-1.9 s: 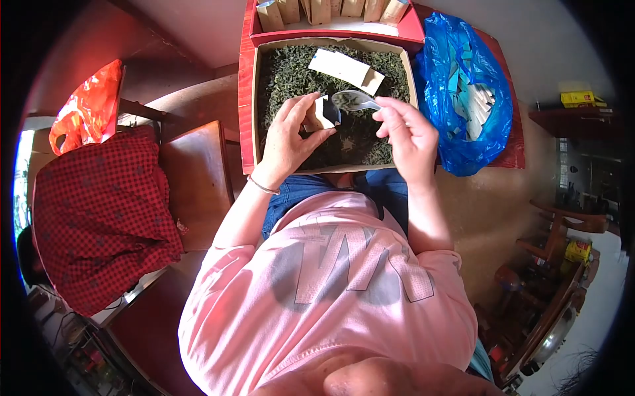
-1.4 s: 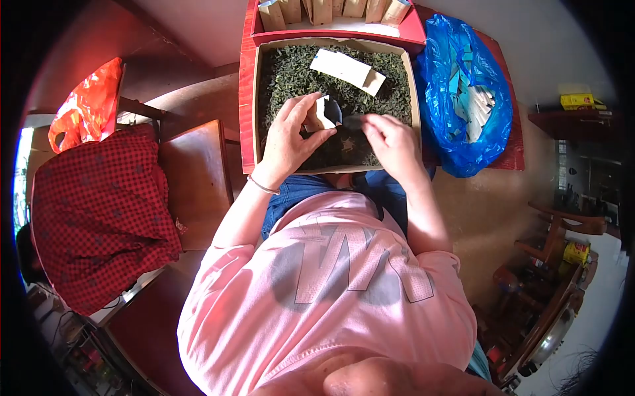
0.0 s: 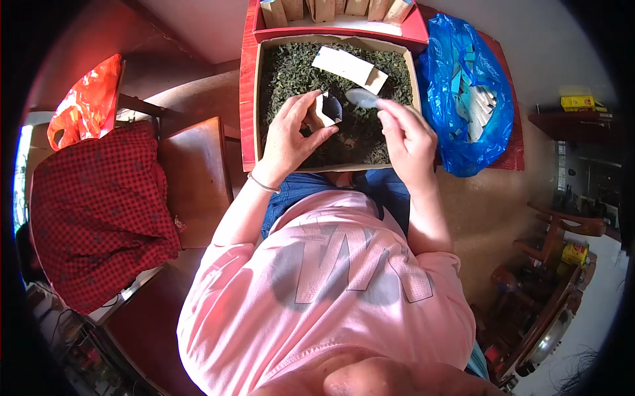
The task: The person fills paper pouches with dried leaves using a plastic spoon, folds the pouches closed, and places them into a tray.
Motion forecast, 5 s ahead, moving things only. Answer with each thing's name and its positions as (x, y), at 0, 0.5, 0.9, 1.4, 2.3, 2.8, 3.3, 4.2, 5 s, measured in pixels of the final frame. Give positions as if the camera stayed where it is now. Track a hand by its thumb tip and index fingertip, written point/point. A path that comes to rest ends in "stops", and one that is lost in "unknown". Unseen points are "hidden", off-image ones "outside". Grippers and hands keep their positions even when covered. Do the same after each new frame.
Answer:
clear plastic spoon: (365, 99) (354, 123) (347, 139) (358, 103) (356, 118) (355, 125) (350, 100) (326, 116) (340, 114)
right hand: (386, 114)/(384, 101) (346, 144)/(344, 142) (363, 124)/(355, 129) (388, 110)/(376, 99) (347, 143)/(346, 141) (377, 114)/(368, 117) (375, 111)/(370, 100) (333, 135)/(328, 122) (359, 123)/(356, 113)

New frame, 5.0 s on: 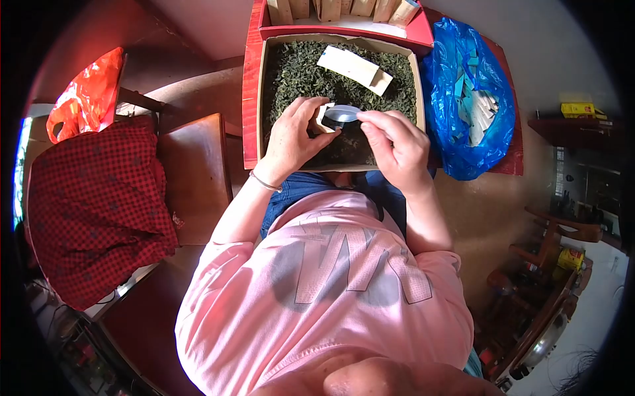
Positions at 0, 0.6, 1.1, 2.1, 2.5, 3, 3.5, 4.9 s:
right hand: (365, 124)/(363, 114) (383, 116)/(378, 105) (342, 133)/(341, 123) (341, 135)/(339, 123) (350, 132)/(347, 121) (355, 126)/(352, 117) (360, 121)/(359, 113) (365, 124)/(364, 115)

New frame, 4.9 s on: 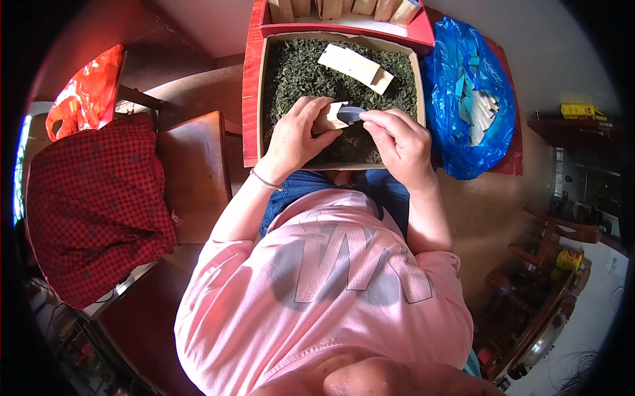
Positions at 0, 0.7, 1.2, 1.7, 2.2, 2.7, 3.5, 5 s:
clear plastic spoon: (353, 114) (347, 116) (357, 123) (369, 121) (344, 117) (340, 119) (372, 114) (376, 134)
tan paper pouch: (332, 117) (332, 119) (332, 114) (333, 114) (332, 117) (330, 118) (331, 114) outside
left hand: (334, 131)/(331, 100) (335, 135)/(331, 103) (333, 130)/(329, 98) (334, 131)/(330, 99) (335, 132)/(331, 100) (335, 132)/(332, 100) (337, 132)/(329, 99) outside
right hand: (367, 123)/(366, 113) (356, 124)/(353, 116) (371, 119)/(369, 113) (388, 113)/(379, 112) (351, 134)/(348, 122) (345, 137)/(343, 126) (390, 122)/(386, 113) (387, 139)/(382, 132)

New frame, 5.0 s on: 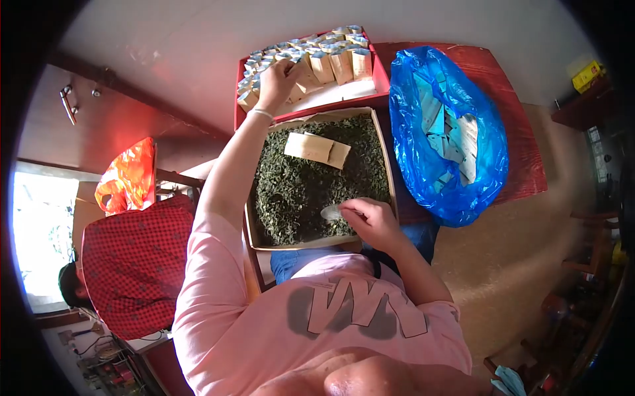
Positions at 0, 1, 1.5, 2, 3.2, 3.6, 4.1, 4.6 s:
clear plastic spoon: (334, 212) (334, 213) (336, 210) (334, 212) (336, 211) (333, 214) (331, 215) (340, 197)
tan paper pouch: (310, 148) (310, 148) (310, 148) (310, 148) (310, 148) (310, 148) (318, 145) (286, 173)
left hand: (302, 70)/(294, 68) (307, 133)/(326, 132) (149, 368)/(171, 388) (177, 342)/(166, 390) outside (304, 373)/(318, 371) (309, 158)/(318, 128) (299, 192)/(286, 160)
right hand: (344, 214)/(341, 208) (343, 211)/(341, 207) (345, 209)/(342, 204) (343, 210)/(339, 204) (345, 210)/(342, 204) (342, 212)/(341, 208) (340, 213)/(339, 206) (356, 201)/(352, 192)

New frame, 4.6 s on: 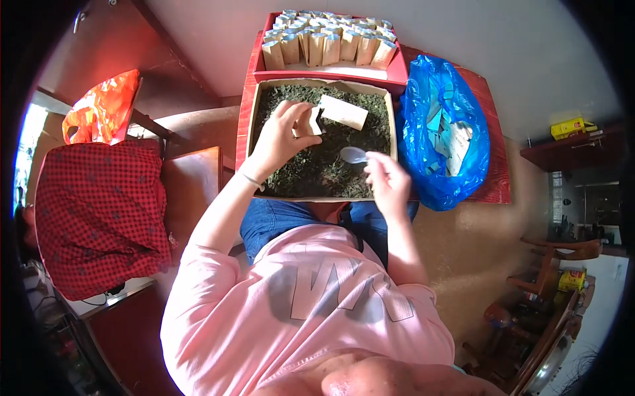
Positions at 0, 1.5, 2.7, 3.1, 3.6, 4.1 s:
clear plastic spoon: (356, 155) (349, 154) (342, 145) (350, 142) (326, 176) (360, 141)
tan paper pouch: (310, 121) (316, 143) (322, 151) (317, 145) (317, 146) (320, 149)
left hand: (317, 142)/(315, 108) (323, 161)/(308, 132) (328, 171)/(319, 137) (327, 163)/(313, 132) (326, 164)/(313, 133) (327, 168)/(316, 137)
right hand: (371, 161)/(368, 154) (361, 153)/(358, 148) (361, 155)/(356, 145) (363, 152)/(360, 144) (336, 174)/(332, 175) (383, 144)/(374, 139)

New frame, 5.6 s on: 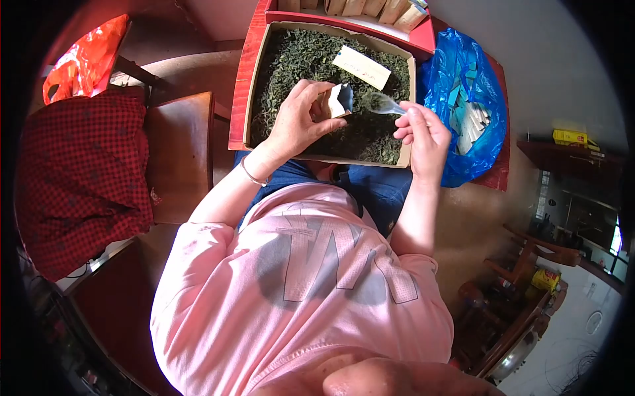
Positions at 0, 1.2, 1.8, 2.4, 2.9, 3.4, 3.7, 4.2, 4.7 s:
clear plastic spoon: (383, 104) hidden (386, 105) (373, 99) (376, 103) (378, 106) (364, 97) (351, 103) (371, 94)
right hand: (411, 109)/(401, 103) (346, 135)/(343, 138) (413, 107)/(401, 104) (390, 111)/(387, 100) (339, 134)/(333, 136) (404, 107)/(393, 103) (393, 108)/(386, 97) (368, 118)/(366, 106) (390, 111)/(388, 100)

